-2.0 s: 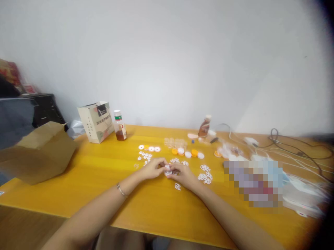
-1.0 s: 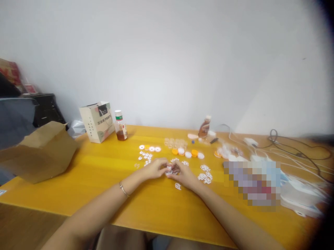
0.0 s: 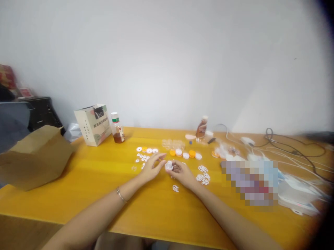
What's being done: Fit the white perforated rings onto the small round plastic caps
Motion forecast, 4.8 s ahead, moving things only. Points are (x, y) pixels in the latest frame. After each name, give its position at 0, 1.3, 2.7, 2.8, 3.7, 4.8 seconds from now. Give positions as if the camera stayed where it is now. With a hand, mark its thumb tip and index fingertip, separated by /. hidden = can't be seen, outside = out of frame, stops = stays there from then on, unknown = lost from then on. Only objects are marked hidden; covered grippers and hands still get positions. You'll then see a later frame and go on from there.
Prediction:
clear plastic cover: hidden (165, 146) (166, 161) stops
left hand: (164, 162)/(167, 155) (166, 146)/(166, 142) (168, 162)/(168, 156) stops
right hand: (167, 170)/(168, 166) (169, 167)/(169, 163) (168, 169)/(171, 160) (168, 168)/(171, 160) (169, 167)/(175, 163) (174, 163)/(174, 161)

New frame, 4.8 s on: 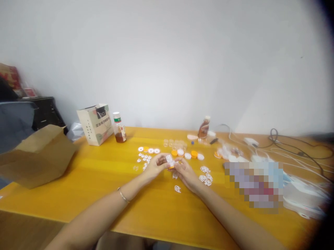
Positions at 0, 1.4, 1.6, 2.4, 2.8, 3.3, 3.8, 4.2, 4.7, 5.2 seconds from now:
round plastic cap assembly with white rings: (171, 163) (174, 166) (183, 160) (216, 154) (215, 156) (216, 156) hidden hidden hidden hidden
clear plastic cover: (170, 160) (174, 165) (183, 158) (216, 153) hidden hidden hidden hidden hidden hidden
left hand: (171, 164)/(171, 156) (175, 173)/(173, 161) (178, 176)/(176, 161) (180, 185)/(182, 172) (179, 189)/(182, 184) (179, 189)/(180, 186) (150, 157)/(151, 157) (140, 157)/(143, 158) (167, 179)/(167, 179) (138, 149)/(139, 148)
right hand: (176, 163)/(176, 161) (170, 167)/(170, 162) (180, 157)/(181, 155) (212, 155)/(217, 152) (213, 155)/(220, 152) (215, 153)/(220, 150) (209, 148)/(211, 144) (207, 148)/(208, 145) (205, 149)/(206, 145) (204, 149)/(204, 146)

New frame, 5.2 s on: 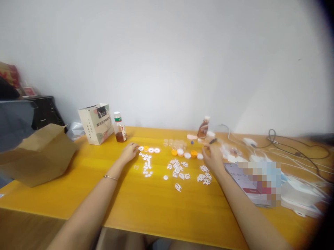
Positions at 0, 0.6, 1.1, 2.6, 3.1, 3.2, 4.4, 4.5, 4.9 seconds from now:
white round cap with center hole: (141, 149) (138, 149) (164, 165) (165, 176) stops
left hand: (138, 149)/(140, 148) (139, 150)/(137, 151) (165, 167)/(168, 163) (137, 164)/(137, 164) (165, 174)/(166, 173) (166, 174)/(167, 174) stops
right hand: (203, 149)/(204, 146) (203, 149)/(203, 146) (202, 150)/(202, 147) (169, 178)/(168, 172) (167, 178)/(164, 170) (167, 178)/(165, 170) (165, 178)/(163, 176) stops

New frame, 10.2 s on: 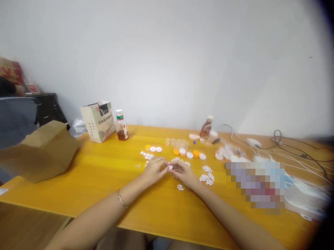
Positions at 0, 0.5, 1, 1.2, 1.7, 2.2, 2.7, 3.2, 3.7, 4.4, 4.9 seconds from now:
tiny white plastic piece: hidden hidden hidden (155, 168) (167, 164) (170, 165) (171, 165) (170, 163) (170, 163) hidden hidden
left hand: (168, 166)/(169, 167) (155, 163)/(156, 166) (153, 172)/(154, 172) (152, 171)/(154, 173) (165, 165)/(168, 165) (168, 166)/(172, 165) (167, 166)/(171, 165) (168, 167)/(170, 166) (165, 166)/(170, 168) (166, 167)/(168, 169) (168, 169)/(171, 171)

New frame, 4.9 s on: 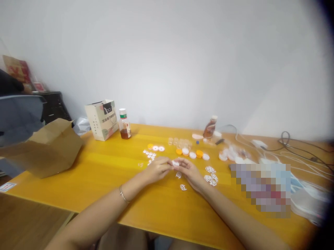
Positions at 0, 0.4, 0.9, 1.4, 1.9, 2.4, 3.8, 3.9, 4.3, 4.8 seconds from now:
white round cap with center hole: (175, 164) (175, 162) (174, 162) (173, 163) (173, 162) (172, 163) (173, 166) (172, 166) (170, 169) (170, 169)
tiny white plastic piece: hidden hidden hidden hidden hidden hidden hidden (158, 165) (167, 163) (171, 167)
left hand: (170, 168)/(173, 170) (173, 165)/(175, 165) (176, 165)/(173, 163) (175, 165)/(173, 163) (176, 164)/(174, 163) (175, 165)/(173, 164) (154, 169)/(156, 171) (155, 167)/(158, 169) (166, 164)/(169, 165) (167, 166)/(171, 168)
right hand: (176, 166)/(176, 161) (176, 164)/(176, 160) (175, 165)/(175, 160) (174, 165)/(174, 162) (175, 164)/(174, 161) (173, 166)/(172, 162) (173, 168)/(173, 163) (172, 169)/(172, 164) (171, 173)/(169, 165) (172, 173)/(169, 164)

